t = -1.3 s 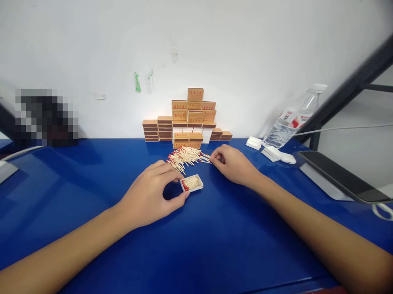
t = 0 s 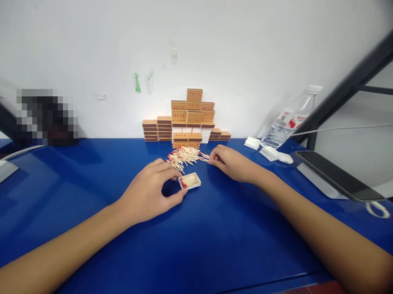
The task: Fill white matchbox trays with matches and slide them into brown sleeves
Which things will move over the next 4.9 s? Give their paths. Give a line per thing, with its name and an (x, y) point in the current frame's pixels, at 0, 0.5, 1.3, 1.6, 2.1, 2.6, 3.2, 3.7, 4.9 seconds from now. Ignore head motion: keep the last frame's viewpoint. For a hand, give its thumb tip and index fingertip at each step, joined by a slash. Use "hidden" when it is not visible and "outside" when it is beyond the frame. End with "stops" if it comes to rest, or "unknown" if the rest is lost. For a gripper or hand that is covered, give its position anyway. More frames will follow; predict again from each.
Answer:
few red-tipped matches: (204, 160) (204, 162) (190, 182) hidden hidden hidden hidden hidden hidden
few red-tipped matches: hidden hidden hidden hidden (206, 157) (206, 158) (191, 184) stops
right hand: (210, 160)/(212, 164) (211, 161)/(212, 165) (196, 175)/(196, 177) (200, 161)/(205, 165) (208, 159)/(211, 155) (212, 157)/(213, 160) (196, 181)/(198, 183) (196, 183)/(198, 185) (198, 187)/(201, 191)

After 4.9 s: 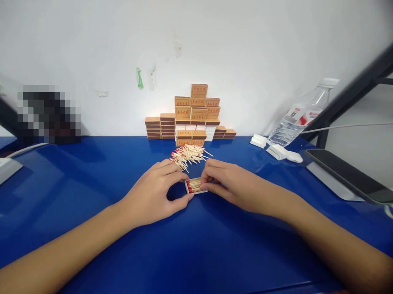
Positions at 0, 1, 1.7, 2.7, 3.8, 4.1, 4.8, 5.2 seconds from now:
white matchbox tray: (196, 186) (195, 185) (196, 186) (195, 185) (192, 181) (190, 179) (187, 163) (179, 163)
brown matchbox sleeve: (221, 127) (221, 127) (221, 127) (221, 127) (222, 127) (234, 126) (203, 157) (190, 157)
red-tipped match: (208, 154) (200, 166) hidden hidden hidden hidden hidden hidden
left hand: (190, 194)/(190, 185) (189, 192)/(189, 184) (191, 194)/(190, 185) (190, 192)/(188, 184) (187, 188)/(187, 181) (186, 184)/(185, 177) (183, 174)/(182, 160) (183, 174)/(180, 157)
right hand: (203, 186)/(206, 191) (204, 166)/(207, 169) (205, 160)/(207, 161) (200, 180)/(203, 185) (220, 126)/(229, 130) (238, 125)/(245, 135) (210, 154)/(206, 150) (197, 168)/(188, 151)

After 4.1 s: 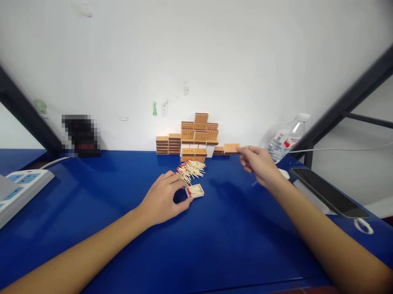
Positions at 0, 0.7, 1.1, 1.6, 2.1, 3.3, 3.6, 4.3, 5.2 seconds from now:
white matchbox tray: (195, 191) (193, 178) (187, 178) (186, 184) hidden hidden hidden hidden hidden
brown matchbox sleeve: (231, 148) (205, 173) (196, 174) (189, 181) (164, 143) (162, 135) stops
white matchbox tray: (253, 157) (253, 157) (253, 157) (253, 157) (253, 157) (251, 157) (209, 180) (197, 199) (193, 193)
left hand: (191, 196)/(190, 189) (189, 187)/(189, 176) (190, 187)/(187, 173) (192, 189)/(189, 174) (164, 151)/(160, 143) (173, 169)/(173, 167) (191, 191)/(188, 178) (195, 208)/(191, 198) (192, 200)/(186, 195)
right hand: (234, 147)/(240, 155) (211, 171)/(208, 167) (201, 183)/(194, 167) (196, 198)/(188, 176) (208, 181)/(202, 166) (254, 159)/(254, 161) (218, 182)/(215, 186) (188, 168)/(192, 167) (211, 178)/(213, 178)

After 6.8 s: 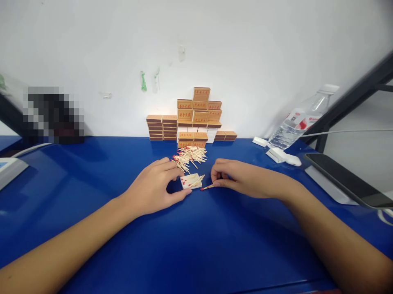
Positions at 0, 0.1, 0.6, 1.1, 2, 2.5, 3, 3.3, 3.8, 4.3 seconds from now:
white matchbox tray: (191, 181) (191, 182) (191, 181) (193, 185) (193, 183) (192, 184) (193, 186) (195, 189) stops
small bunch of red-tipped matches: (195, 181) (195, 181) (195, 181) (195, 184) (194, 186) (193, 186) (194, 187) (195, 190) stops
left hand: (190, 189)/(184, 183) (190, 189)/(183, 182) (190, 189)/(183, 182) (193, 191)/(187, 183) (191, 191)/(186, 184) (191, 191)/(191, 184) (192, 192)/(192, 184) (194, 196)/(193, 187) stops
right hand: (215, 181)/(217, 185) (215, 180)/(217, 184) (210, 188)/(214, 191) (203, 179)/(205, 181) (204, 184)/(205, 182) (203, 184)/(203, 189) (208, 185)/(203, 188) (201, 184)/(192, 188) (201, 186)/(196, 191) (196, 191)/(197, 192)

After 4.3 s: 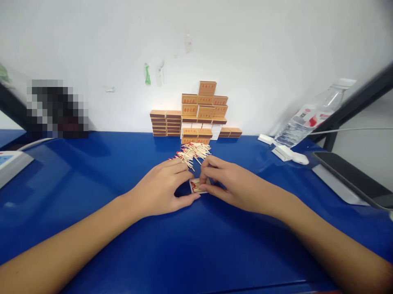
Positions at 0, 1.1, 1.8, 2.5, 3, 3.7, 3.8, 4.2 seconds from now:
few red-tipped matches: hidden hidden hidden (203, 155) (202, 167) (198, 178) stops
left hand: (198, 193)/(196, 185) (200, 194)/(197, 185) (199, 199)/(193, 189) (200, 200)/(191, 189) (195, 186)/(189, 180) stops
right hand: (201, 187)/(201, 188) (202, 184)/(200, 188) (212, 162)/(213, 166) (206, 157)/(211, 159) (206, 168)/(210, 171) (205, 176)/(209, 178) (206, 185)/(216, 183) (207, 179)/(210, 183)

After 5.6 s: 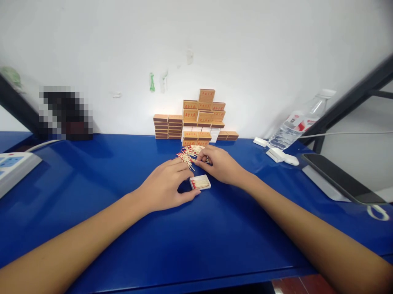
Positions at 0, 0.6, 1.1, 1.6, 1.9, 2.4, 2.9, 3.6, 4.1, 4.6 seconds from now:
few red-tipped matches: (195, 161) (197, 177) (198, 179) (198, 181) (198, 181) (198, 181) hidden hidden hidden hidden
few red-tipped matches: hidden hidden hidden hidden hidden hidden (206, 161) (206, 165) (197, 177) (198, 179)
right hand: (196, 162)/(200, 164) (202, 177)/(200, 178) (201, 177)/(203, 181) (197, 179)/(197, 182) (198, 177)/(198, 181) (203, 180)/(207, 184) (209, 162)/(210, 162) (211, 165)/(215, 169) (203, 175)/(205, 179) (203, 173)/(203, 177)

